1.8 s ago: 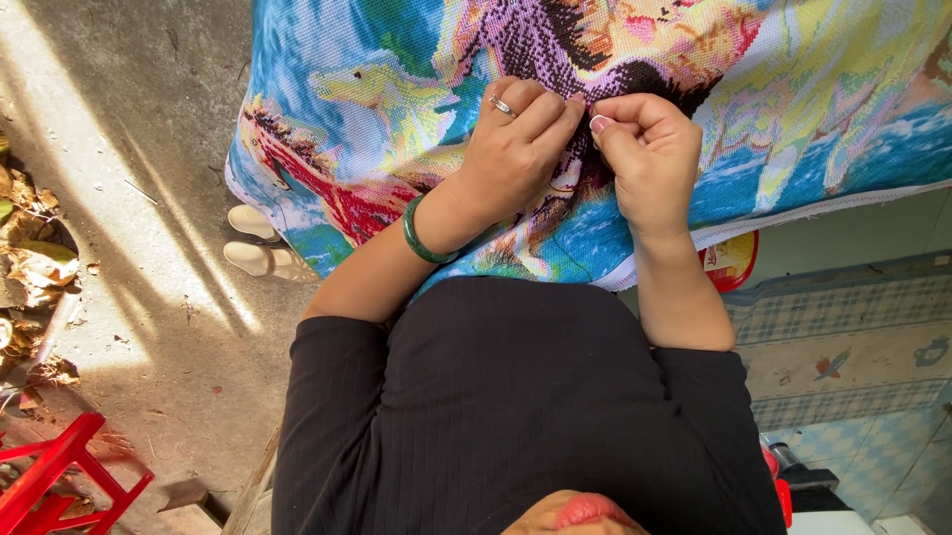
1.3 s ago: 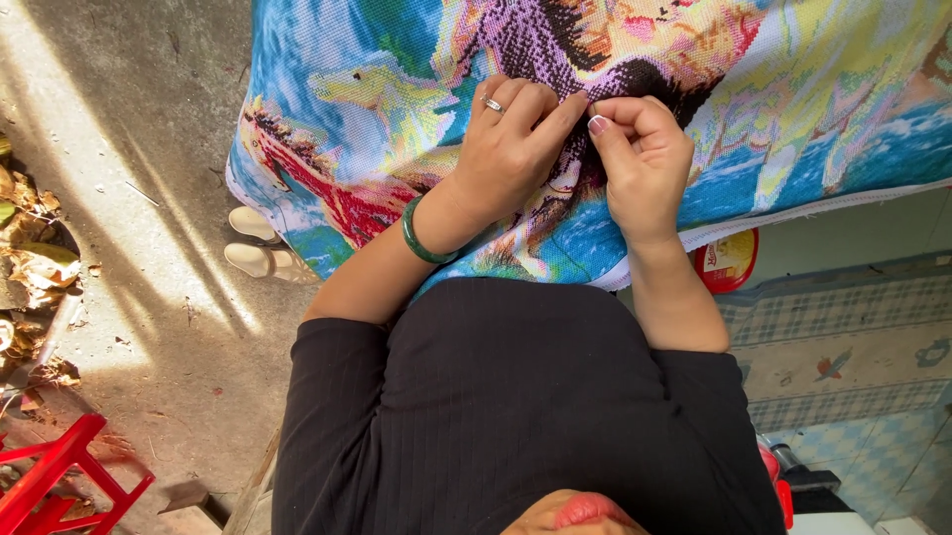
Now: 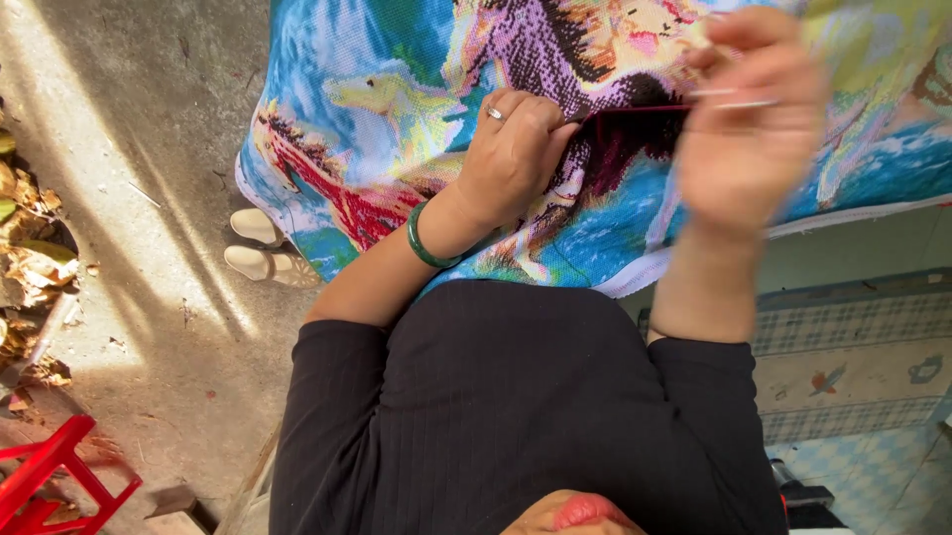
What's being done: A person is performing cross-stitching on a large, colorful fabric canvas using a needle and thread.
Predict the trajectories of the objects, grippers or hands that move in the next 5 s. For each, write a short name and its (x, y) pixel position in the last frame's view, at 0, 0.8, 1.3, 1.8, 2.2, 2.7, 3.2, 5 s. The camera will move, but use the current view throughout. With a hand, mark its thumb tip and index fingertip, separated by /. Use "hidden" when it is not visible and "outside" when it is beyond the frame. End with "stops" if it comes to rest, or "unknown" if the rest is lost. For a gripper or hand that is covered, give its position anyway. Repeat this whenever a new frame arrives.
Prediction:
needle with dark red thread: (692, 104) (848, 80) (591, 116) (593, 120) (592, 120) (593, 120) (593, 122) (879, 136)
left hand: (569, 124)/(554, 131) (573, 108)/(577, 103) (574, 111)/(578, 104) (576, 120)/(580, 115) (575, 122)/(584, 113) (571, 117)/(587, 107) (571, 116)/(587, 104) (577, 103)/(573, 102)
right hand: (733, 72)/(724, 95) (930, 84)/(902, 52) (600, 131)/(596, 119) (602, 132)/(599, 125) (601, 129)/(597, 122) (599, 127)/(596, 124) (604, 122)/(600, 121) outside/(898, 141)

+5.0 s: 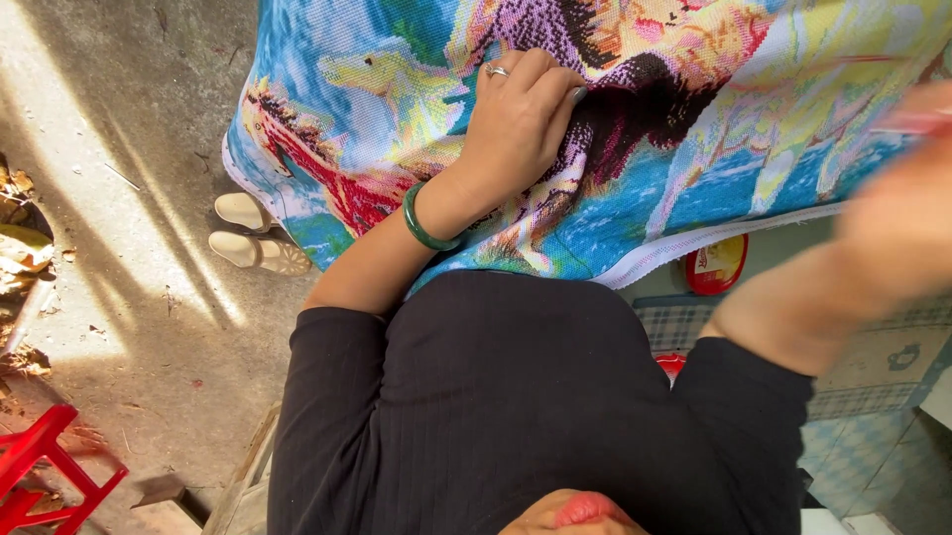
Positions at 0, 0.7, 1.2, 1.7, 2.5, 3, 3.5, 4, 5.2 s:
needle with dark red thread: (881, 128) (590, 105) (596, 109) (597, 112) (833, 144) (871, 145) (599, 107) stops
left hand: (578, 88)/(573, 88) (577, 95)/(577, 88) (578, 107)/(581, 94) (579, 108)/(583, 97) (552, 90)/(607, 69) (534, 99)/(575, 124) (582, 98)/(582, 87) (585, 103)/(582, 96) (580, 107)/(589, 94)
right hand: outside/(897, 134) (601, 116)/(598, 107) (603, 114)/(601, 112) (604, 113)/(611, 114) outside/(874, 222) outside/(899, 181) (607, 118)/(606, 110) (602, 125)/(600, 111) (603, 113)/(602, 111)

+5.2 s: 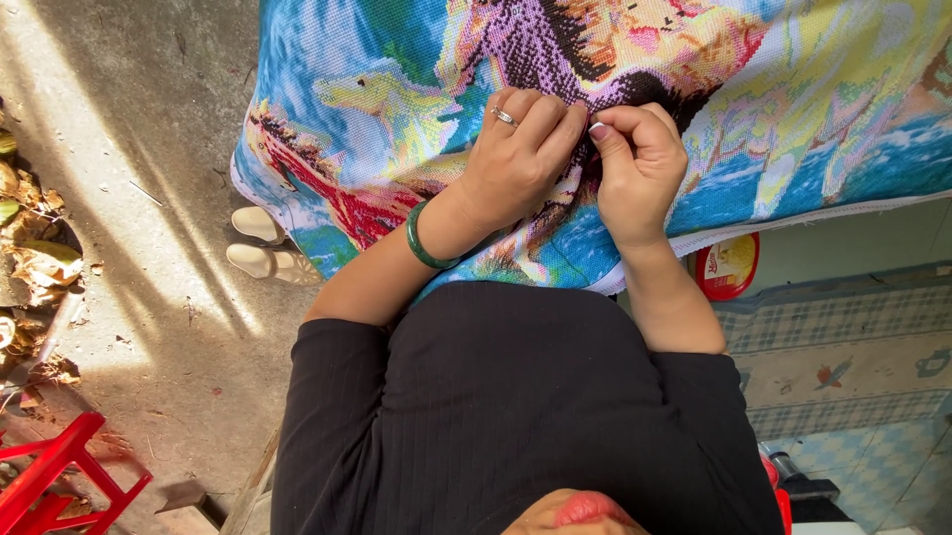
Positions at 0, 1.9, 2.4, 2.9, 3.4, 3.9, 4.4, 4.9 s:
right hand: (598, 122)/(596, 120) (592, 89)/(587, 89) unknown

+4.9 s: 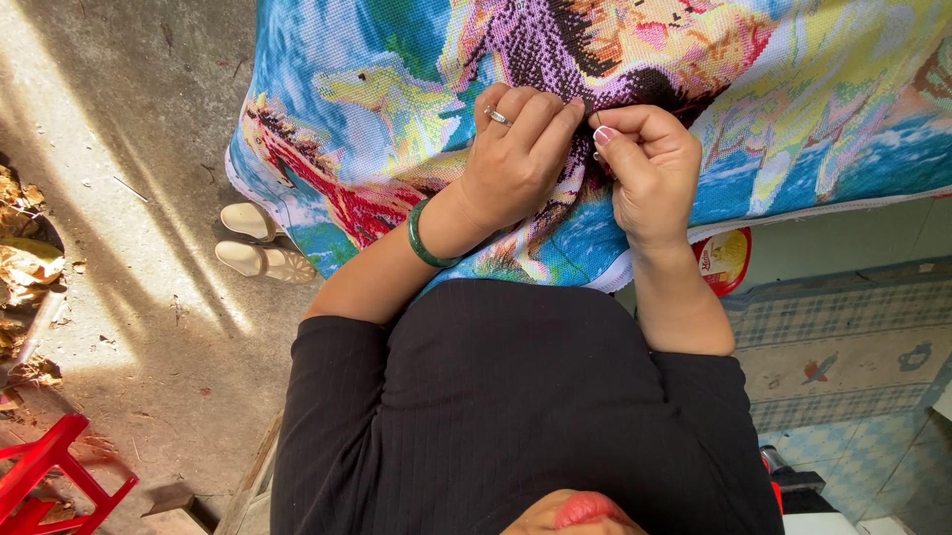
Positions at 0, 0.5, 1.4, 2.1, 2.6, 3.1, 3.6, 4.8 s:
needle with dark red thread: (589, 123) (595, 134) (599, 125) (602, 116) (691, 133) (792, 152) (587, 115) (591, 117)
left hand: (572, 117)/(576, 106) (586, 117)/(586, 131) (586, 116)/(586, 119) (584, 115)/(581, 118) (554, 98)/(581, 85) (532, 104)/(559, 135) (557, 110)/(577, 95) (573, 122)/(587, 101)
right hand: (601, 130)/(597, 118) (607, 137)/(604, 136) (606, 123)/(609, 131) (669, 123)/(664, 71) unknown

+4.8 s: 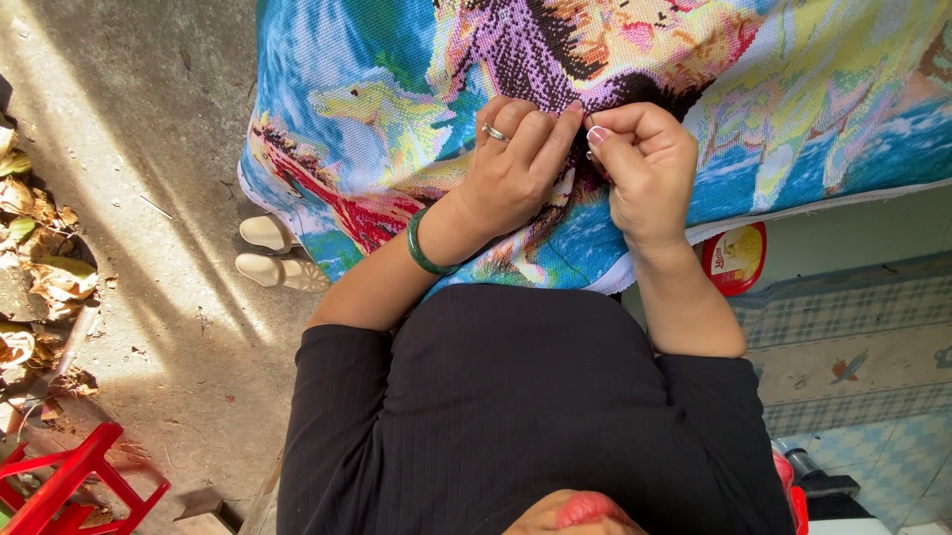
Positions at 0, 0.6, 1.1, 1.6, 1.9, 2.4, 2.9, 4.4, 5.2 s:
needle with dark red thread: (586, 122) (587, 116) (708, 86) (622, 112) (587, 122) (594, 118) (592, 114) (595, 114) (579, 111)
left hand: (564, 128)/(577, 107) (561, 131)/(576, 106) (541, 125)/(553, 128) (553, 112)/(565, 102) (563, 118)/(564, 110) (576, 118)/(567, 130) (577, 119)/(563, 141) (553, 122)/(571, 107) (553, 120)/(559, 112)
right hand: (595, 129)/(592, 121) (590, 114)/(608, 112) (777, 39)/(758, 56) unknown

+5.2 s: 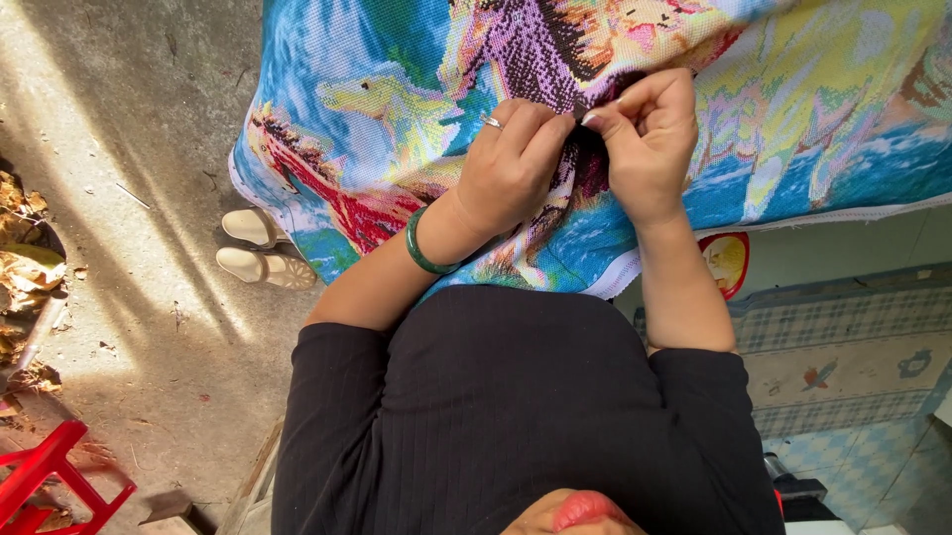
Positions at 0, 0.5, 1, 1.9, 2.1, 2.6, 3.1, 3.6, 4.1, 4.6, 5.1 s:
needle with dark red thread: (582, 119) (621, 116) (894, 150) (625, 119) (627, 119) (656, 154) (855, 292) (576, 131) (577, 124) stops
left hand: (560, 126)/(566, 119) (580, 135)/(558, 138) (563, 92)/(567, 68) (545, 85)/(551, 29) (559, 81)/(554, 42) (571, 120)/(561, 86) (556, 95)/(552, 97) (556, 97)/(554, 97) stops
right hand: (589, 104)/(626, 104) (656, 93)/(636, 116) (942, 225)/(915, 270) (562, 213)/(560, 185) (562, 207)/(564, 189) (664, 179)/(674, 163) (947, 397)/(885, 360) (578, 144)/(581, 129) (581, 133)/(580, 126) stops

